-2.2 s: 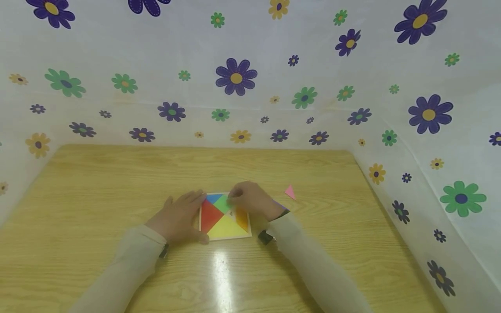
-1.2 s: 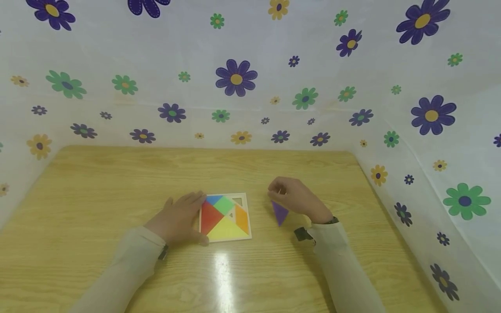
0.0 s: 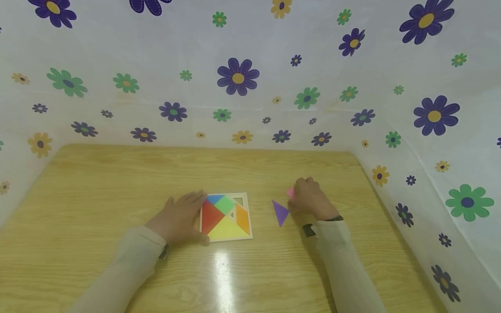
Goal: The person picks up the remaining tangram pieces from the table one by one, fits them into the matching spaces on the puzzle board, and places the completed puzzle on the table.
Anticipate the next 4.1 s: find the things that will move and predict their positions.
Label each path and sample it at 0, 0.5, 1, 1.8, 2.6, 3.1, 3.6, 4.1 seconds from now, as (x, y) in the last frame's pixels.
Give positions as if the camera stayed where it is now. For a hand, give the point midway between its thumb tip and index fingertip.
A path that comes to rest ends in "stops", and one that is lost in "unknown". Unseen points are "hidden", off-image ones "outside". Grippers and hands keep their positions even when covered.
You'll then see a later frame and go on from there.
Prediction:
small pink triangle tangram piece: (291, 193) (290, 194) (290, 193) (290, 193) (290, 197) (273, 196) (243, 217) (245, 222)
right hand: (294, 196) (293, 194) (293, 194) (292, 192) (292, 194) (277, 192) (248, 209) (248, 212)

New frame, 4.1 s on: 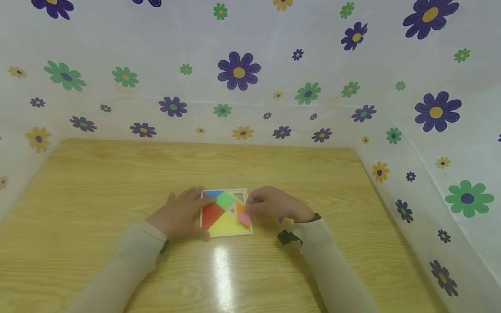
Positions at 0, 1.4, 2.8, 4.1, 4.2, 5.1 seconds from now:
small pink triangle tangram piece: (245, 218) (232, 212) stops
right hand: (248, 208) (239, 204) (280, 205) (280, 211) (279, 207) (279, 206)

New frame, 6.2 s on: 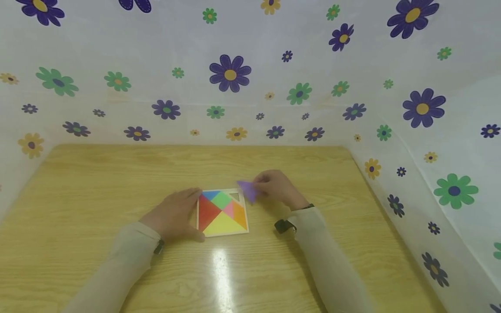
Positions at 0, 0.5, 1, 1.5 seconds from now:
purple triangle tangram piece: (248, 190) (237, 195) stops
right hand: (254, 186) (241, 190) stops

